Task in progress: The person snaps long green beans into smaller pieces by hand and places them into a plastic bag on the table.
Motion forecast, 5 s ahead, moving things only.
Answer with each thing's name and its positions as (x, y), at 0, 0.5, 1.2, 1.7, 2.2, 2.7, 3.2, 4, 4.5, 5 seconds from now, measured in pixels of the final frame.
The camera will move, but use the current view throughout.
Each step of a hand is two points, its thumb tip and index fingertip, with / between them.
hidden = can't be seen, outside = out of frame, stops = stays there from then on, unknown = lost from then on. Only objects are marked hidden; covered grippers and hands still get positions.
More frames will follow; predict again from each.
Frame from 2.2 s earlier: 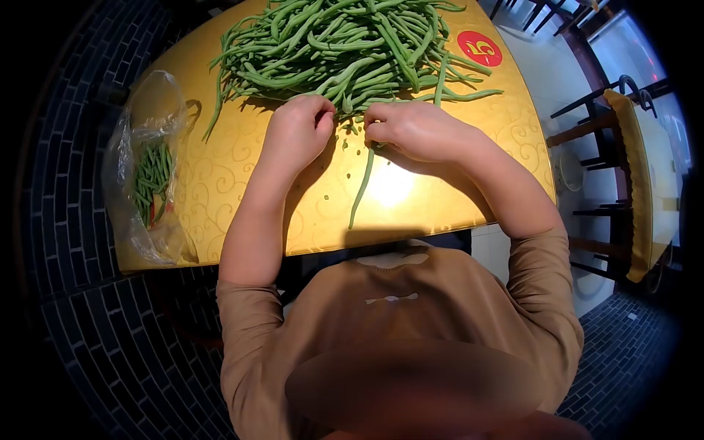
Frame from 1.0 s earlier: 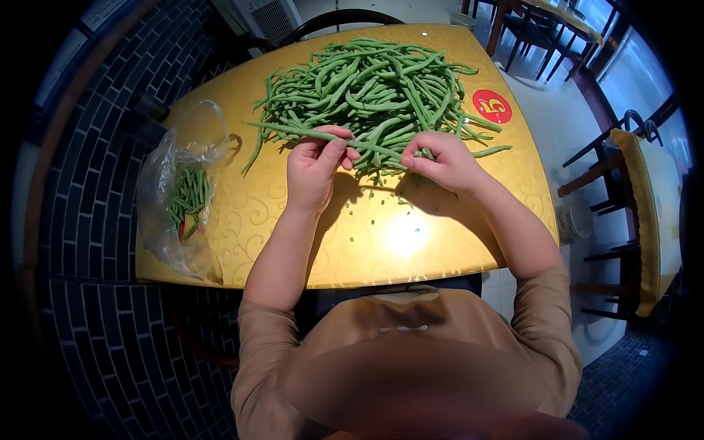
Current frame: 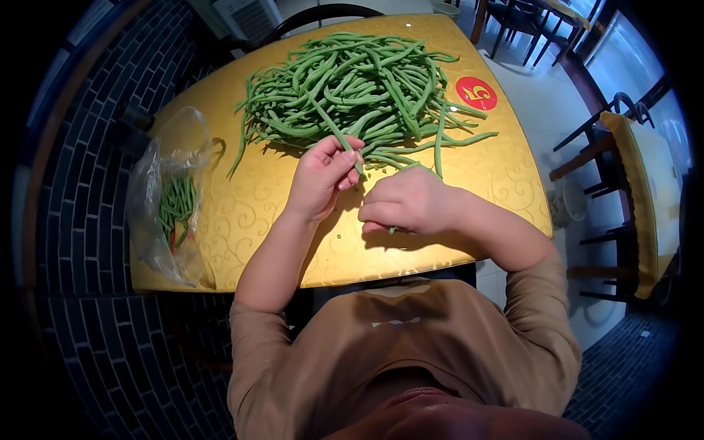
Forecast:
long green bean: (336, 131) (370, 157) (368, 169) hidden hidden hidden hidden hidden hidden hidden
long green bean: (439, 141) (439, 141) (439, 141) (439, 141) (439, 141) (439, 141) (439, 159) (414, 135) (331, 139) (329, 139)
bunch of snapped green bean pieces: (393, 229) (399, 156) (399, 171) (400, 181) (400, 174) (391, 183) (417, 169) (461, 148) (403, 155) (412, 142)
left hand: (353, 152)/(359, 141) (376, 178)/(377, 139) (373, 176)/(368, 145) (371, 177)/(379, 170) (364, 171)/(369, 164) (362, 176)/(359, 177) (369, 175)/(361, 174) (379, 183)/(386, 170) (329, 139)/(337, 136) (327, 140)/(335, 134)
right hand: (374, 224)/(375, 214) (378, 164)/(375, 174) (382, 154)/(381, 166) (382, 159)/(378, 171) (377, 172)/(379, 181) (376, 185)/(377, 175) (437, 149)/(448, 138) (452, 160)/(460, 151) (383, 175)/(394, 169) (386, 153)/(391, 155)

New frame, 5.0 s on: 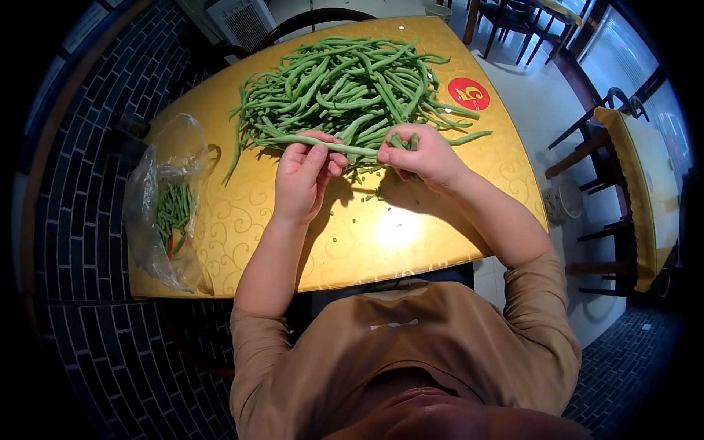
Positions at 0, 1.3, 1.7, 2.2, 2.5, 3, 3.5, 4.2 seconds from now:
long green bean: (321, 144) (345, 157) (349, 158) (380, 191) hidden hidden hidden hidden
bunch of snapped green bean pieces: (404, 144) (385, 170) (380, 222) (385, 170) (390, 177) (392, 175) (388, 179) (419, 119)
left hand: (320, 145)/(327, 138) (347, 158)/(351, 149) (354, 167)/(354, 139) (375, 197)/(372, 140) (375, 191)/(375, 151) (366, 179)/(368, 170) (361, 174)/(361, 173) (353, 169)/(350, 165)
right hand: (378, 156)/(384, 158) (366, 182)/(366, 172) (372, 234)/(366, 221) (366, 178)/(365, 168) (370, 175)/(366, 170) (373, 180)/(378, 178) (369, 172)/(369, 177) (408, 132)/(425, 121)

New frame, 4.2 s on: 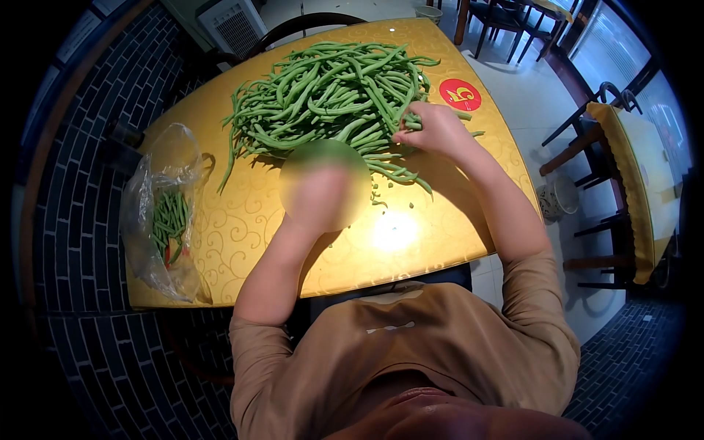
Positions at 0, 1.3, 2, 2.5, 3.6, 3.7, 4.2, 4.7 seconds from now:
long green bean: (380, 107) (305, 143) (338, 162) (355, 174) (374, 188) hidden hidden hidden
bunch of snapped green bean pieces: (410, 122) (381, 172) (393, 148) (381, 177) (385, 180) (391, 181) (399, 184) (384, 179)
left hand: (346, 174)/(343, 171) (330, 160)/(326, 152) (347, 172)/(355, 165) (350, 178)/(353, 166) (369, 191)/(353, 142) (364, 188)/(353, 143) (360, 182)/(361, 177) (352, 192)/(351, 189)
right hand: (400, 135)/(416, 124) (364, 186)/(366, 185) (369, 152)/(369, 156) (359, 189)/(365, 190) (366, 176)/(367, 174) (373, 181)/(371, 179) (371, 183)/(370, 186) (362, 152)/(363, 159)

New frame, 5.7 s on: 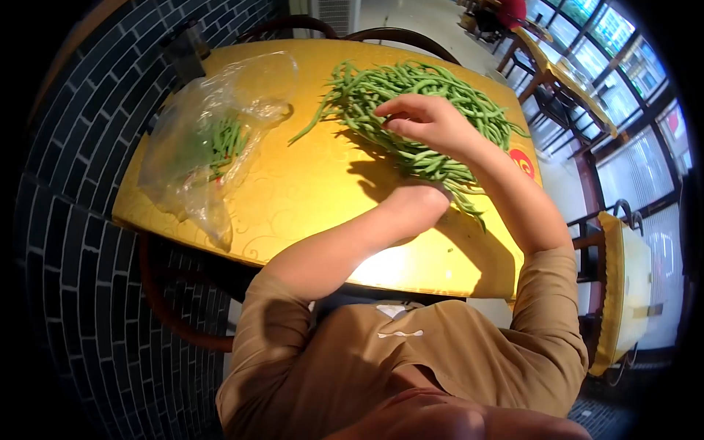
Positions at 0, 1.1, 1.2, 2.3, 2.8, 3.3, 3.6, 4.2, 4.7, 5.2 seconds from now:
long green bean: hidden (536, 170) (534, 167) (460, 213) (466, 203) (467, 184) (471, 201) hidden hidden hidden
long green bean: hidden hidden hidden (492, 141) (492, 141) (492, 141) (492, 141) (480, 135) (460, 172) (461, 183)
bunch of snapped green bean pieces: hidden hidden hidden hidden hidden hidden (501, 186) (484, 164) (479, 219) (474, 208)
left hand: (438, 208)/(436, 205) (441, 167)/(442, 148) (444, 160)/(444, 142) (469, 201)/(468, 202) (468, 184)/(468, 188) (469, 186)/(470, 191) (475, 208)/(471, 172) (465, 196)/(464, 178) (467, 185)/(468, 181) (461, 173)/(462, 169)
right hand: (395, 125)/(382, 113) (545, 175)/(539, 166) (548, 173)/(540, 165) (488, 195)/(485, 189) (470, 210)/(461, 217) (467, 234)/(474, 225) (491, 187)/(485, 187) (470, 164)/(475, 167) (468, 222)/(460, 225) (461, 211)/(456, 217)

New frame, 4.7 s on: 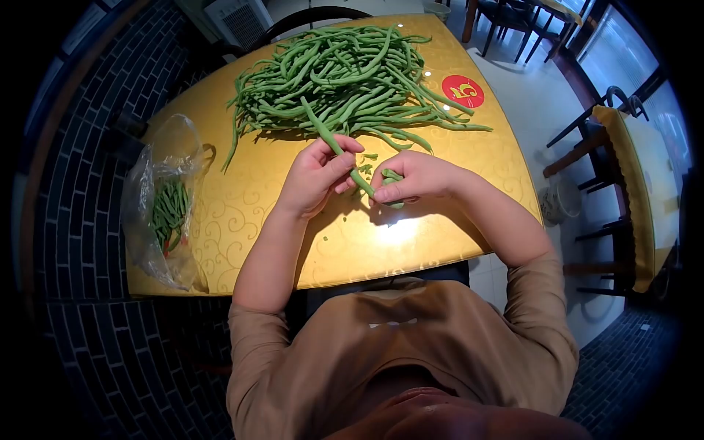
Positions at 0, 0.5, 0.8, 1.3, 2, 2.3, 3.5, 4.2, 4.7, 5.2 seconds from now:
long green bean: (336, 147) (348, 156) (361, 165) (353, 145) hidden hidden hidden hidden hidden hidden
long curved green bean: hidden hidden hidden hidden hidden hidden (373, 106) (377, 116) (392, 112) (356, 145)
bunch of snapped green bean pieces: (392, 185) (386, 173) (383, 171) (383, 167) (384, 161) (386, 177) (397, 157) (405, 163) (404, 168) (388, 200)
left hand: (353, 156)/(357, 149) (340, 147)/(343, 140) (355, 155)/(360, 148) (360, 155)/(366, 154) (362, 160)/(361, 154) (367, 181)/(374, 171) (340, 130)/(338, 115) (363, 147)/(362, 134) (386, 171)/(393, 162) (353, 151)/(353, 135)
right hand: (372, 196)/(373, 199) (366, 185)/(369, 191) (362, 183)/(365, 182) (385, 233)/(387, 224) (375, 169)/(376, 164) (386, 184)/(391, 181) (375, 154)/(381, 156) (383, 142)/(374, 146) (379, 145)/(378, 153) (374, 225)/(378, 222)

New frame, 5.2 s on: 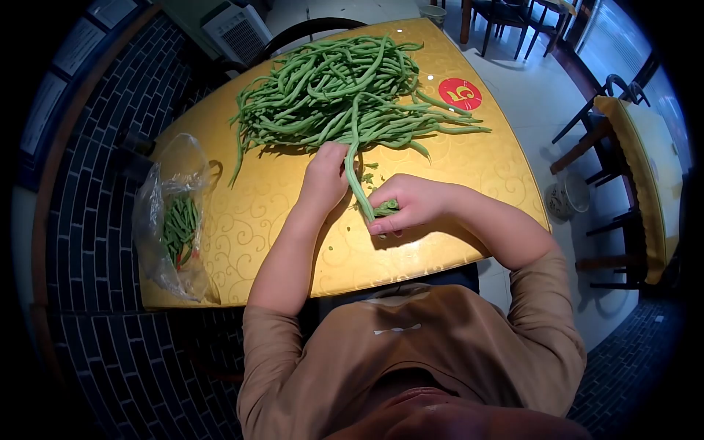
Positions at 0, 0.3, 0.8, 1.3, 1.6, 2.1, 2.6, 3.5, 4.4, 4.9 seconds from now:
long curved green bean: (352, 156) (342, 137) (275, 135) (294, 136) (297, 143) (332, 161) (312, 137) (354, 162) (390, 198) (403, 217)
bunch of snapped green bean pieces: (386, 208) (383, 217) (397, 159) (400, 155) (421, 141) (395, 173) (386, 205) (392, 175) (396, 169) (394, 183)
left hand: (353, 161)/(352, 146) (342, 162)/(358, 153) (282, 139)/(292, 138) (313, 145)/(311, 132) (309, 145)/(306, 127) (349, 172)/(348, 158) (353, 170)/(353, 144) (360, 171)/(364, 162) (391, 204)/(394, 218) (366, 181)/(368, 193)
right hand: (373, 233)/(378, 230) (377, 234)/(381, 225) (375, 168)/(372, 167) (389, 158)/(385, 147) (397, 132)/(394, 135) (369, 175)/(369, 190) (375, 219)/(368, 204) (370, 182)/(370, 185) (373, 170)/(371, 165) (382, 206)/(378, 192)

